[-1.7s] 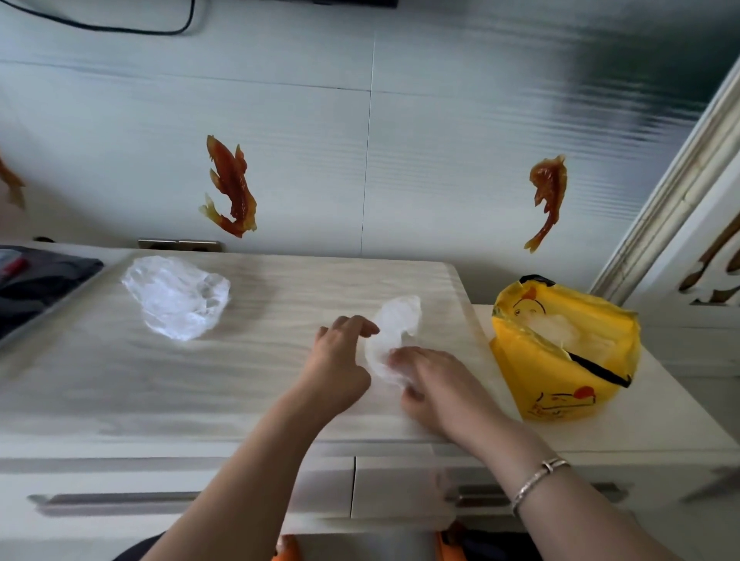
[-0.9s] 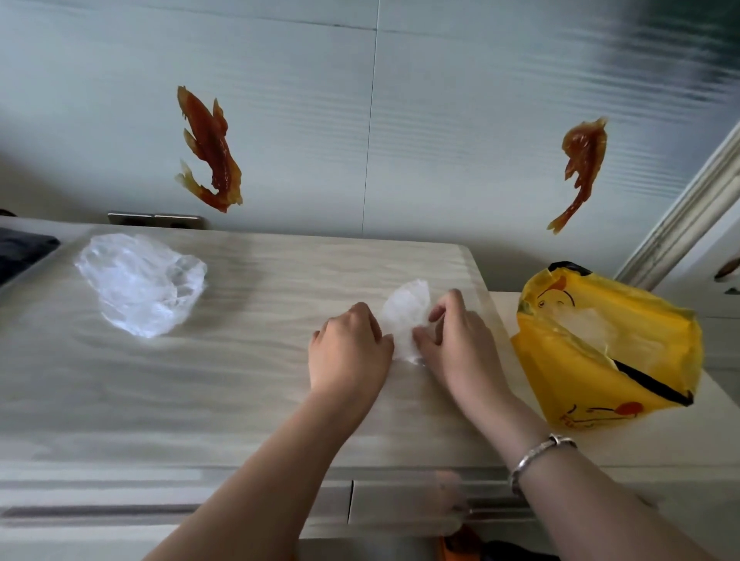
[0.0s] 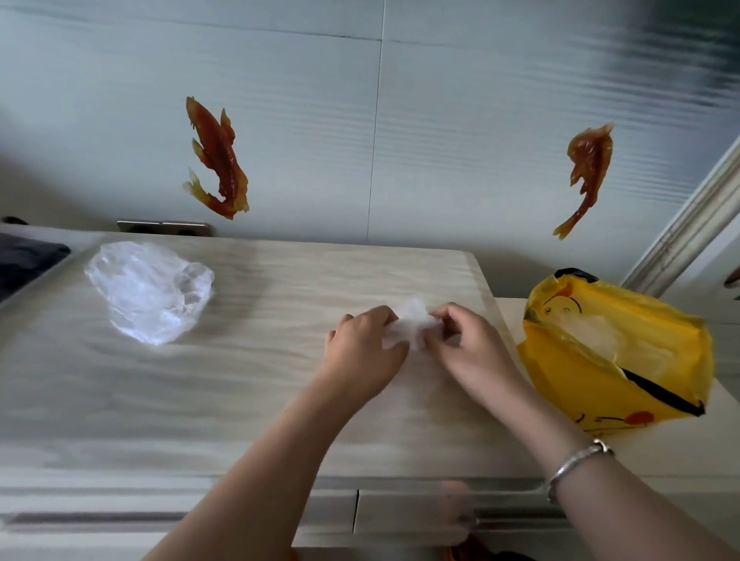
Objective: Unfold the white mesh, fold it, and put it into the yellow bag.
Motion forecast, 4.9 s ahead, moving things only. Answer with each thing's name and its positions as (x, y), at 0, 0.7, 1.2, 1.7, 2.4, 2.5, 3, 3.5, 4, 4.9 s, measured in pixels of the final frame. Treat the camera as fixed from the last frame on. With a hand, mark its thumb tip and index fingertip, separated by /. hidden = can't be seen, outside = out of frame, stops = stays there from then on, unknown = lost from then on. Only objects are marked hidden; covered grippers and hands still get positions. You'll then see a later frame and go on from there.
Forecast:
white mesh cover: (412, 327) (411, 329) (467, 307) (581, 322) hidden hidden hidden hidden hidden hidden
white mesh cover: (158, 302) (158, 302) (158, 302) (158, 302) (158, 302) (158, 302) (158, 302) (178, 291) (266, 296) (403, 320)
white mesh cover: (139, 279) (139, 279) (139, 279) (139, 279) (139, 279) (139, 279) (139, 279) (139, 279) (222, 270) (304, 272)
left hand: (402, 339)/(395, 339) (386, 324)/(391, 319) (445, 299)/(442, 297) (552, 290)/(563, 304) (514, 296)/(517, 294) (461, 298)/(473, 297) (182, 338)/(215, 311) (130, 352)/(152, 323) (220, 297)/(206, 292) (393, 287)/(374, 276)
right hand: (422, 325)/(423, 323) (412, 319)/(423, 326) (488, 293)/(505, 285) (609, 309)/(591, 306) (570, 304)/(568, 296) (534, 301)/(529, 294) (241, 343)/(240, 334) (177, 342)/(172, 326) (277, 300)/(259, 275) (429, 312)/(442, 313)

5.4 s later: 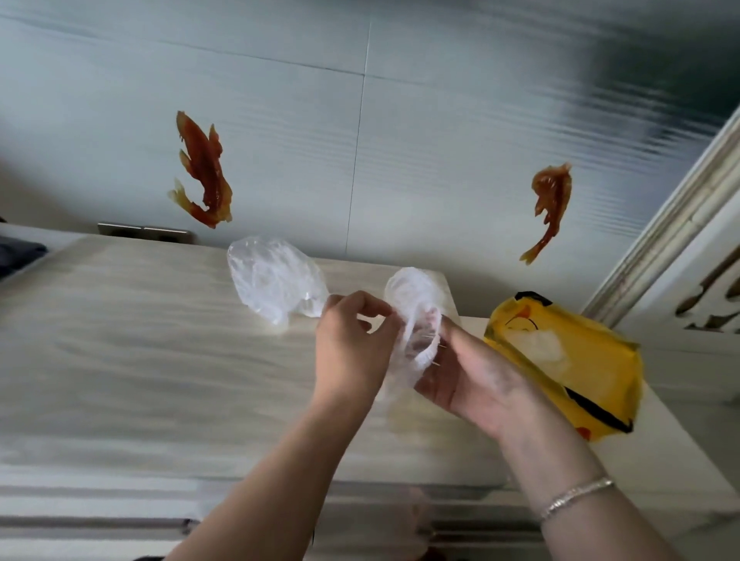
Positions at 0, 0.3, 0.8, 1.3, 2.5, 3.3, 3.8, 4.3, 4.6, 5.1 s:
white mesh cover: (412, 324) (413, 329) (426, 346) (404, 354) (398, 364) (395, 355) (390, 356) (407, 351) (387, 347) (383, 349)
left hand: (395, 312)/(394, 314) (386, 307)/(388, 306) (351, 304)/(363, 313) (375, 295)/(374, 313) (386, 389)/(375, 328) (383, 403)/(367, 362) (346, 332)/(335, 348) (396, 354)/(399, 333) (384, 360)/(386, 323) (364, 354)/(364, 329)
right hand: (417, 311)/(392, 326) (414, 323)/(409, 325) (457, 294)/(460, 308) (424, 272)/(411, 322) (398, 405)/(412, 343) (423, 357)/(417, 367) (425, 332)/(434, 358) (431, 336)/(439, 324) (391, 357)/(389, 323) (389, 364)/(397, 317)

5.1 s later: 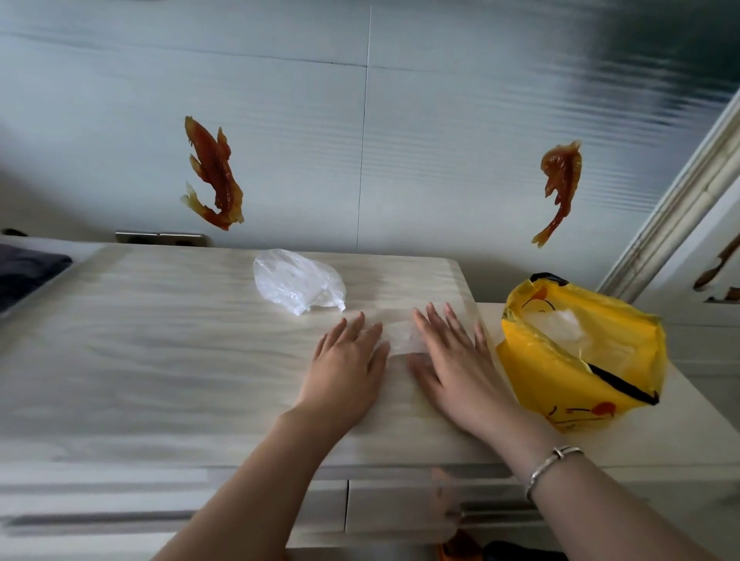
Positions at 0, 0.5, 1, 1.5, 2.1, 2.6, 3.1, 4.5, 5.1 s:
white mesh cover: (400, 338) (401, 352) (397, 342) (390, 332) (388, 331) (389, 323) (382, 324) (435, 304) (549, 325)
left hand: (385, 342)/(382, 318) (361, 365)/(377, 378) (387, 377)/(387, 366) (382, 332)/(374, 360) (358, 339)/(376, 327) (380, 347)/(383, 342) (363, 311)/(358, 311) (424, 305)/(414, 295) (509, 287)/(515, 295)
right hand: (409, 351)/(414, 304) (399, 401)/(385, 350) (415, 345)/(418, 371) (402, 323)/(416, 324) (399, 350)/(388, 330) (396, 343)/(398, 339) (396, 303)/(403, 320) (445, 299)/(471, 288) (563, 319)/(554, 315)

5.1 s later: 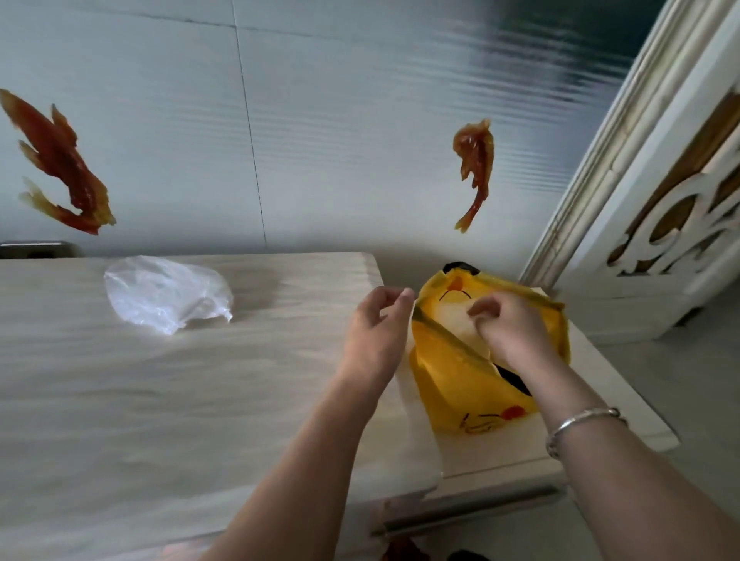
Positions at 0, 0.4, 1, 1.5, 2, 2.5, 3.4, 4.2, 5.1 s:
white mesh cover: (168, 294) (168, 294) (168, 294) (164, 289) (271, 307) (294, 296) (291, 333) (283, 359) (281, 354)
left hand: (407, 284)/(418, 292) (390, 288)/(404, 294) (140, 335)/(170, 317) (124, 302)/(117, 295) (239, 310)/(245, 313) (198, 290)/(199, 288) (243, 279)/(250, 297) (268, 360)/(241, 347) (249, 377)/(233, 373)
right hand: (477, 311)/(467, 308) (471, 307)/(466, 294) (234, 328)/(221, 321) (205, 294)/(172, 292) (248, 322)/(236, 312) (353, 284)/(349, 289) (316, 305)/(303, 323) (324, 377)/(279, 345) (294, 345)/(317, 377)

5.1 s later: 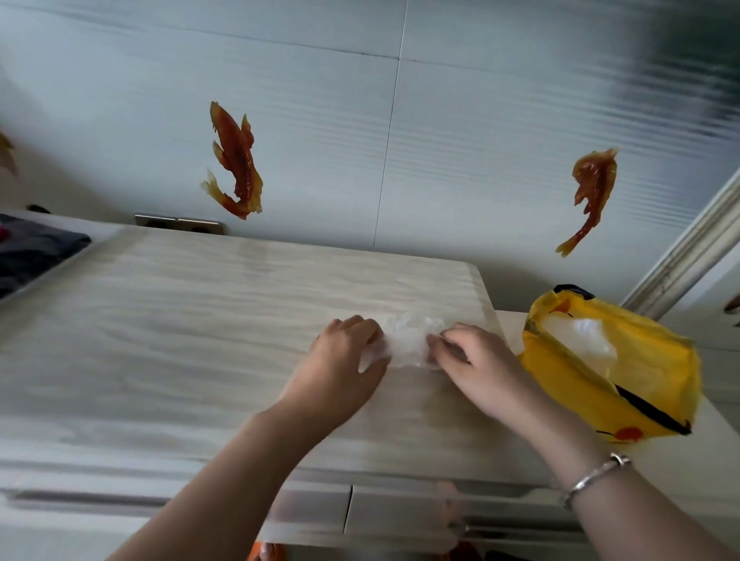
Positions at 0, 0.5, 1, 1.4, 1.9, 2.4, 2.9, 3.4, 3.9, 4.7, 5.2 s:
white mesh cover: (407, 341) (391, 345) (387, 341) (384, 347) (366, 353) (399, 356) (402, 346) (397, 337) (393, 333) (393, 325) (391, 343)
left hand: (389, 355)/(377, 349) (349, 315)/(342, 343) (340, 323)/(331, 311) (342, 331)/(331, 319) (335, 348)/(326, 346) (375, 371)/(366, 389) (387, 389)/(393, 360) (383, 348)/(371, 365) (373, 353)/(367, 342) (386, 354)/(388, 343) (370, 339)/(369, 359)
right hand: (426, 335)/(440, 366) (424, 310)/(443, 344) (421, 303)/(427, 303) (375, 351)/(386, 313) (383, 356)/(382, 329) (395, 419)/(389, 380) (417, 367)/(410, 378) (408, 343)/(430, 344) (403, 342)/(402, 339) (409, 343)/(405, 338) (399, 331)/(404, 344)

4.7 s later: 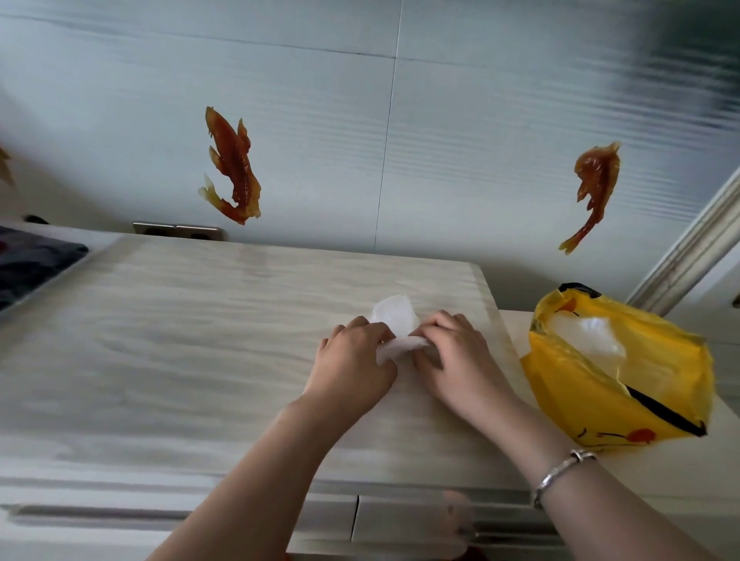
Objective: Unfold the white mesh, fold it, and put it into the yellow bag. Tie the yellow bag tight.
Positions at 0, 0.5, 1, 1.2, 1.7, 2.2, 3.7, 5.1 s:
white mesh cover: (397, 329) (395, 348) (404, 333) (397, 334) (393, 339) (392, 347) (572, 339) (615, 359)
yellow cartoon bag: (617, 369) (617, 369) (617, 369) (617, 369) (617, 369) (617, 369) (599, 377) (619, 384)
left hand: (390, 359)/(392, 348) (373, 343)/(373, 365) (387, 317)/(390, 304) (390, 334)/(390, 319) (391, 339)/(389, 321) (376, 339)/(363, 322) (556, 331)/(528, 307) (570, 349)/(577, 344)
right hand: (413, 347)/(409, 342) (402, 336)/(408, 349) (407, 330)/(416, 311) (412, 331)/(396, 313) (402, 328)/(399, 319) (405, 340)/(416, 340) (586, 329)/(576, 322) (661, 387)/(641, 381)

